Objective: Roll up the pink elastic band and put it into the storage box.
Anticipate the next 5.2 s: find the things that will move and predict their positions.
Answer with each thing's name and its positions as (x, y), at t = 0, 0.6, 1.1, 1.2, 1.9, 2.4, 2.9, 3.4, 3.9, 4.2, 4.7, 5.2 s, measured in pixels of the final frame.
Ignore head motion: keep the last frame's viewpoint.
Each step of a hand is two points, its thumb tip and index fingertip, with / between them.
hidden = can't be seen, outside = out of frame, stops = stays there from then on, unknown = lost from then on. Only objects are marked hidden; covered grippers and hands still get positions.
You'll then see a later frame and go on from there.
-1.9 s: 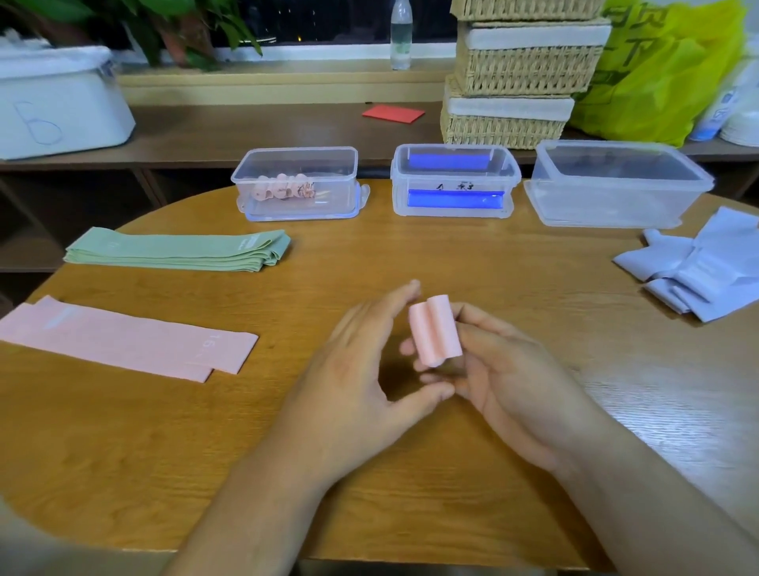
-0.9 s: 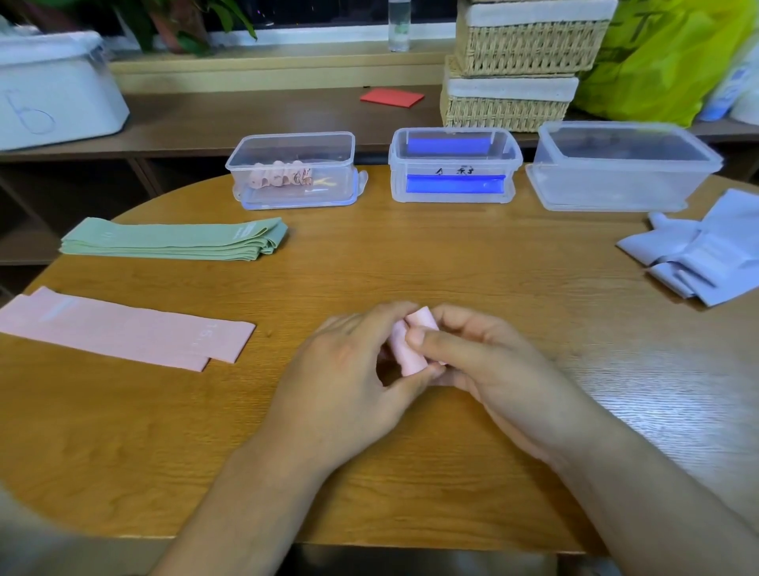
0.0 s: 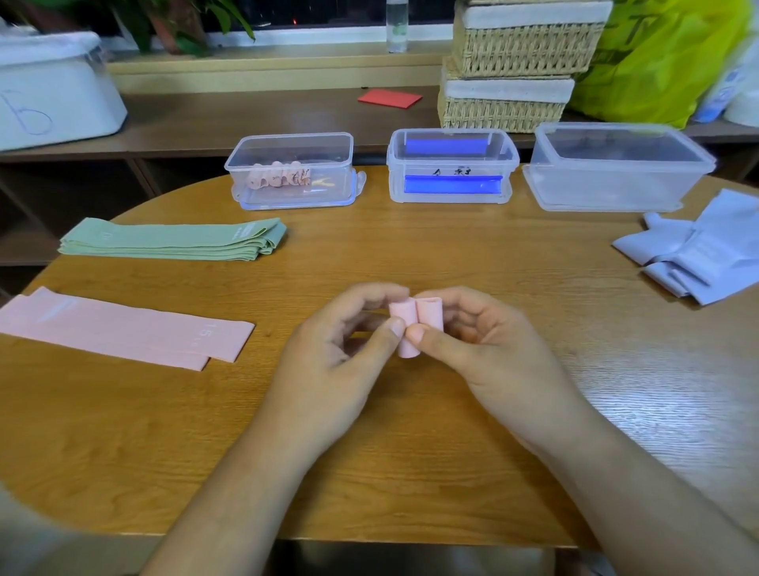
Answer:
pink elastic band: (416, 319) (400, 326) (300, 228) (280, 187) (318, 168) (311, 166) hidden hidden hidden hidden hidden hidden
pink elastic band: (138, 325) (138, 325) (138, 325) (138, 325) (138, 325) (138, 325) (128, 327) (160, 329) (411, 326) (401, 323) (413, 287) (390, 289)
left hand: (399, 326)/(408, 295) (398, 320)/(392, 302) (233, 260)/(236, 248) (221, 261)/(224, 249) (221, 274)/(220, 259) (220, 272)/(224, 259) (226, 308)/(211, 324) (279, 304)/(274, 316) (368, 321)/(381, 301) (341, 311)/(331, 282) (356, 312)/(339, 321) (329, 355)/(356, 325)
right hand: (415, 332)/(412, 309) (412, 333)/(402, 309) (307, 242)/(304, 205) (282, 196)/(289, 162) (313, 156)/(322, 152) (310, 160)/(321, 161) (272, 147)/(266, 161) (368, 301)/(356, 298) (496, 267)/(490, 282) (459, 366)/(459, 290) (463, 234)/(456, 208) (459, 246)/(445, 241)

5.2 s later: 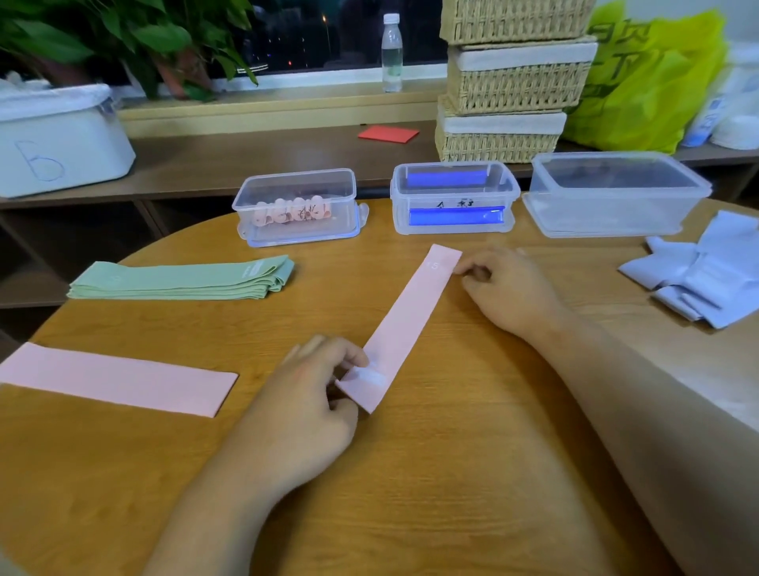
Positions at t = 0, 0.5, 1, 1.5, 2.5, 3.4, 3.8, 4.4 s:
pink elastic band: (403, 323) (422, 323) (430, 344) (427, 347) (428, 351) stops
left hand: (345, 395)/(371, 363) (413, 417)/(419, 412) (396, 382)/(396, 340) (399, 403)/(427, 374) (429, 441)/(436, 434) (442, 470)/(440, 460) (439, 457)/(443, 441) (430, 446)/(438, 430)
right hand: (467, 276)/(453, 271) (472, 320)/(456, 312) (481, 386)/(455, 365) (461, 442)/(444, 411) (460, 426)/(447, 427) (467, 462)/(448, 454) (463, 435)/(446, 428) (462, 430)/(449, 425)

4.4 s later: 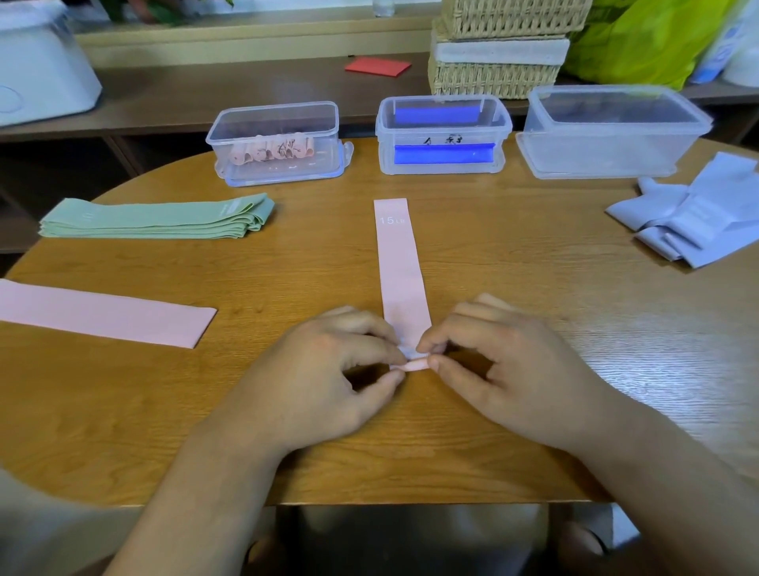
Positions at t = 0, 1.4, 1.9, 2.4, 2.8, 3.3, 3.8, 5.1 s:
pink elastic band: (402, 285) (402, 275) (402, 269) (404, 265) (404, 265) (400, 262) (399, 257) (405, 284)
left hand: (401, 373)/(411, 359) (389, 334)/(412, 303) (381, 348)/(410, 326) (369, 266)/(379, 276) (397, 257)/(387, 272) (385, 251)/(379, 246) (393, 319)/(403, 307) (403, 348)/(398, 335)
right hand: (433, 358)/(421, 354) (433, 350)/(418, 336) (431, 344)/(417, 315) (429, 331)/(418, 322) (432, 327)/(420, 323) (432, 331)/(418, 314) (433, 324)/(411, 296) (433, 351)/(426, 339)

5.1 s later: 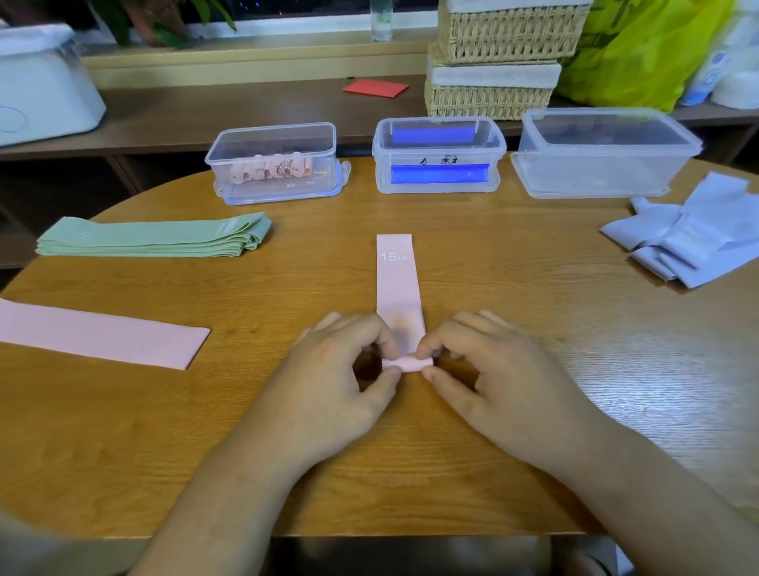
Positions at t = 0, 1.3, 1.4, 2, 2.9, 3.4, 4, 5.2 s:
pink elastic band: (400, 305) (397, 294) (397, 294) (400, 287) (409, 298) (409, 289) (410, 309) (407, 308)
left hand: (397, 370)/(392, 358) (382, 353)/(406, 338) (379, 352)/(406, 335) (376, 341)/(387, 291) (382, 353)/(410, 325) (380, 357)/(417, 308) (363, 352)/(390, 291) (369, 356)/(402, 312)
right hand: (428, 373)/(420, 361) (428, 357)/(413, 319) (432, 353)/(418, 314) (426, 333)/(415, 320) (443, 348)/(428, 311) (442, 346)/(422, 303) (449, 339)/(431, 327) (460, 350)/(419, 318)

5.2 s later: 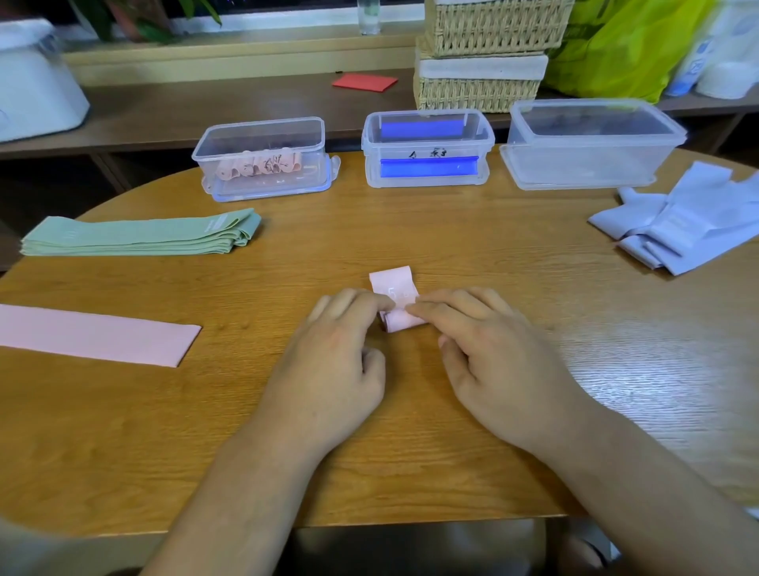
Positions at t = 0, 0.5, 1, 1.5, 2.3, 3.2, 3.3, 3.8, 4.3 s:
pink elastic band: (397, 300) (397, 293) (380, 282) (402, 293) (402, 317) stops
left hand: (360, 349)/(393, 305) (362, 350)/(399, 300) (342, 327)/(349, 256) (357, 315)/(365, 248) (430, 357)/(401, 279) (416, 354)/(396, 284) (415, 354)/(400, 292) (416, 354)/(396, 285) (390, 342)/(398, 291)
right hand: (450, 341)/(410, 310) (451, 336)/(412, 309) (402, 299)/(378, 268) (421, 284)/(397, 276) (411, 312)/(375, 316) (400, 320)/(384, 317) (399, 321)/(383, 317) (400, 322)/(388, 307) (395, 322)/(401, 288)

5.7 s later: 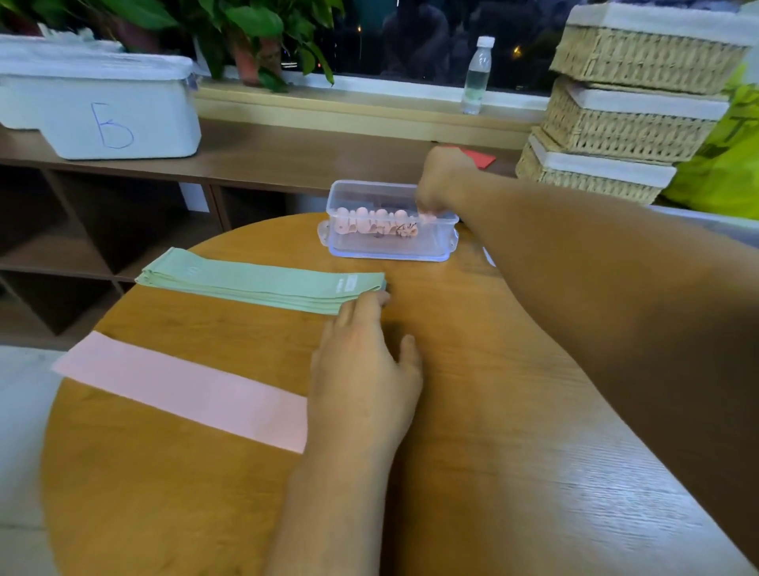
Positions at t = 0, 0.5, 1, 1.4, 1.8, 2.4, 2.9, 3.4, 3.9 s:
pink elastic band: (190, 390) (190, 390) (190, 390) (190, 390) (178, 380) (544, 442) (533, 449) (533, 411) (516, 397)
left hand: (408, 328)/(387, 283) (433, 332)/(410, 286) (421, 330)/(402, 293) (361, 412)/(328, 417) (329, 396)/(325, 408) (575, 415)/(588, 436) (614, 442)/(603, 448) (464, 349)/(461, 363) (431, 386)/(437, 368)

